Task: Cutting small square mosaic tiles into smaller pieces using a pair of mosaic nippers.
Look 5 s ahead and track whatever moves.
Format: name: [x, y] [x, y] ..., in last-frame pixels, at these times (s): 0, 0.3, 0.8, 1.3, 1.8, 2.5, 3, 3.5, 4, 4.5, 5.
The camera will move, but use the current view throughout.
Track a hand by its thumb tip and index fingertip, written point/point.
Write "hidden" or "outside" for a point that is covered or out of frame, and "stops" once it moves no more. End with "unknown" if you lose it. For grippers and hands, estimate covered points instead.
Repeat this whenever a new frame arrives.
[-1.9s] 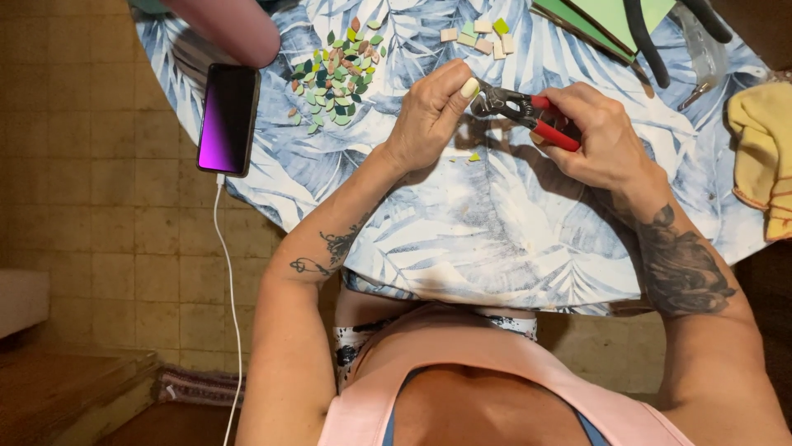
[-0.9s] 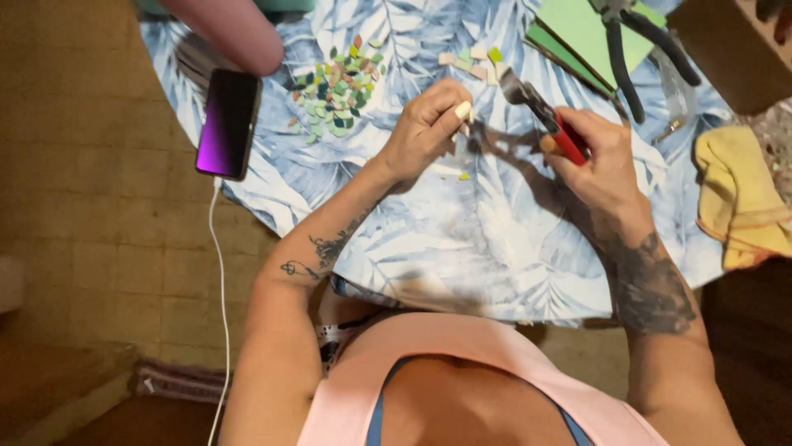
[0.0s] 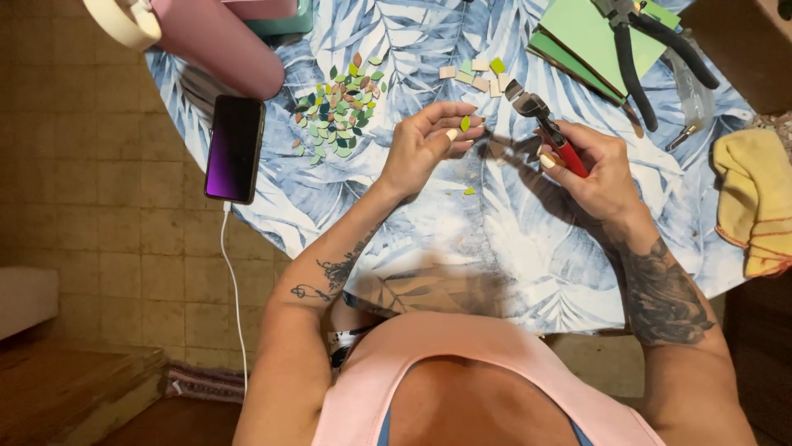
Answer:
red-handled mosaic nippers: [548, 128] [546, 129] [543, 130] [539, 128] [536, 138] [597, 126] [697, 119] [653, 111] [609, 99] [507, 118] [511, 131]
lime green leaf-shaped tile piece: [465, 123] [466, 122] [466, 120] [467, 123] [330, 186] [320, 171] stops
lime green square tile: [497, 66] [497, 66] [497, 66] [497, 66] [497, 66] [497, 66] [497, 66] [497, 66] [478, 79] [453, 96] [455, 103]
left hand: [452, 134]/[473, 108] [452, 136]/[473, 108] [453, 131]/[470, 108] [467, 137]/[468, 109] [323, 192]/[320, 191] [438, 231]/[415, 184] [539, 227]/[526, 157] [488, 69]/[488, 58] [489, 86]/[495, 85] [449, 104]/[455, 88] [441, 112]/[447, 96]
right hand: [540, 159]/[545, 130] [539, 161]/[545, 131] [537, 161]/[543, 129] [535, 167]/[541, 131] [532, 173]/[533, 143] [577, 154]/[576, 141] [672, 137]/[654, 107] [622, 144]/[604, 121] [582, 143]/[561, 119] [522, 150]/[522, 126] [523, 164]/[528, 135]

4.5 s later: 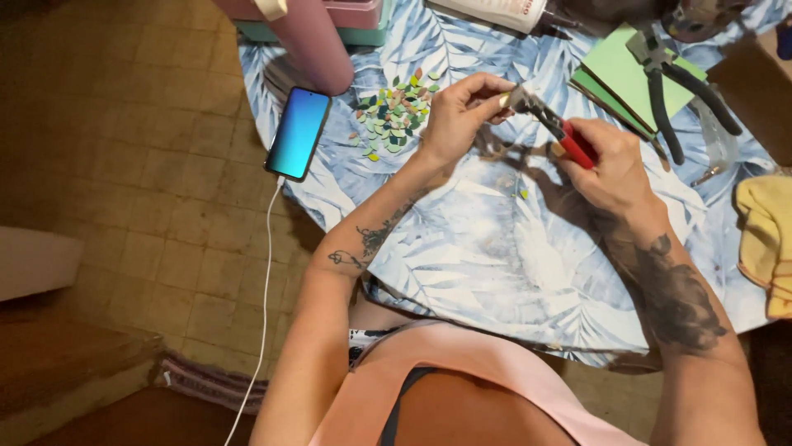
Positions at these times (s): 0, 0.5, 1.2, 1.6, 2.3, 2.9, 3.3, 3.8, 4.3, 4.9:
red-handled mosaic nippers: [552, 124] [553, 138] [552, 146] [552, 147] [556, 153] [552, 153] stops
lime green square tile: [506, 100] [507, 107] [512, 116] [513, 115] [510, 127] [512, 129] [513, 129] [511, 130] [509, 136] [510, 139]
left hand: [505, 101]/[513, 87] [497, 107]/[505, 94] [508, 109]/[511, 101] [510, 112]/[509, 105] [501, 119]/[497, 129] [509, 121]/[505, 136] [508, 121]/[504, 137] [506, 124]/[504, 141] [506, 127]/[505, 141] [509, 131]/[504, 142]
right hand: [562, 153]/[564, 132] [561, 167]/[568, 142] [562, 183]/[566, 144] [561, 181]/[564, 141] [564, 177]/[565, 152] [563, 188]/[565, 148] [564, 188]/[565, 149] [568, 186]/[568, 156] [563, 189]/[566, 148] [564, 192]/[565, 151]

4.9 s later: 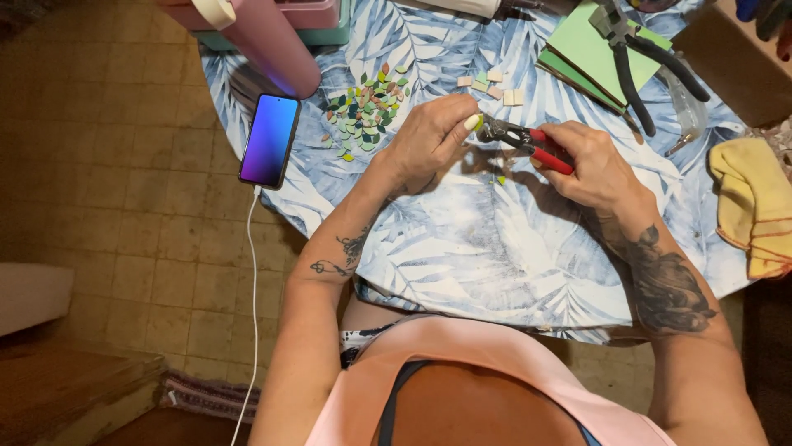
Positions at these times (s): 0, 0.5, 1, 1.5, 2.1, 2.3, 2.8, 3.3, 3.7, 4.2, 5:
red-handled mosaic nippers: [523, 140] [524, 139] [525, 140] [524, 141] [529, 135] [539, 125] [525, 139] [523, 143] [519, 143] [530, 138] [530, 137]
left hand: [475, 116]/[472, 128] [475, 110]/[471, 127] [473, 111]/[472, 129] [474, 116]/[474, 128] [476, 112]/[468, 128] [477, 119]/[468, 128] [470, 107]/[468, 121] [471, 111]/[467, 123] [474, 115]/[469, 124] [466, 105]/[464, 113] [466, 104]/[462, 110]
right hand: [540, 173]/[537, 132] [540, 171]/[538, 130] [540, 167]/[537, 133] [539, 173]/[536, 131] [545, 167]/[541, 130] [551, 160]/[550, 123] [540, 172]/[536, 133] [537, 175]/[533, 133] [535, 177]/[531, 134] [543, 173]/[538, 132] [541, 162]/[539, 127]

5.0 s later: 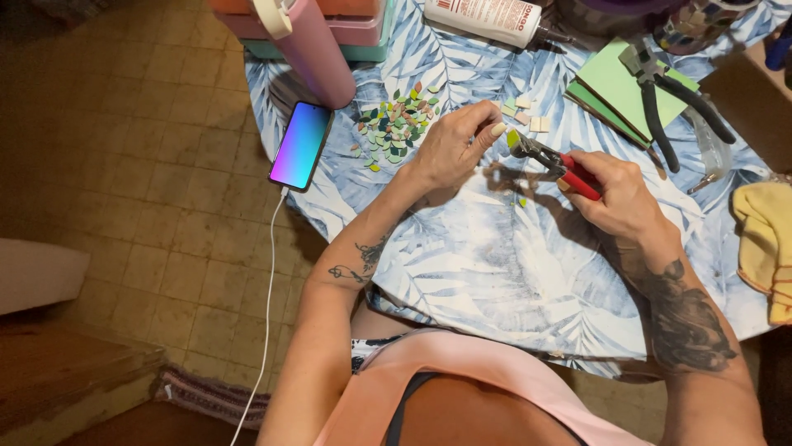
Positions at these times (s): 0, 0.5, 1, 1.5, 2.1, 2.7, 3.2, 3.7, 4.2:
left hand: [501, 127]/[494, 132] [500, 127]/[495, 132] [497, 123]/[492, 130] [493, 119]/[493, 124] [499, 129]/[495, 143] [502, 135]/[496, 142] [503, 135]/[495, 144] [504, 137]/[497, 147] [506, 139]/[502, 146]

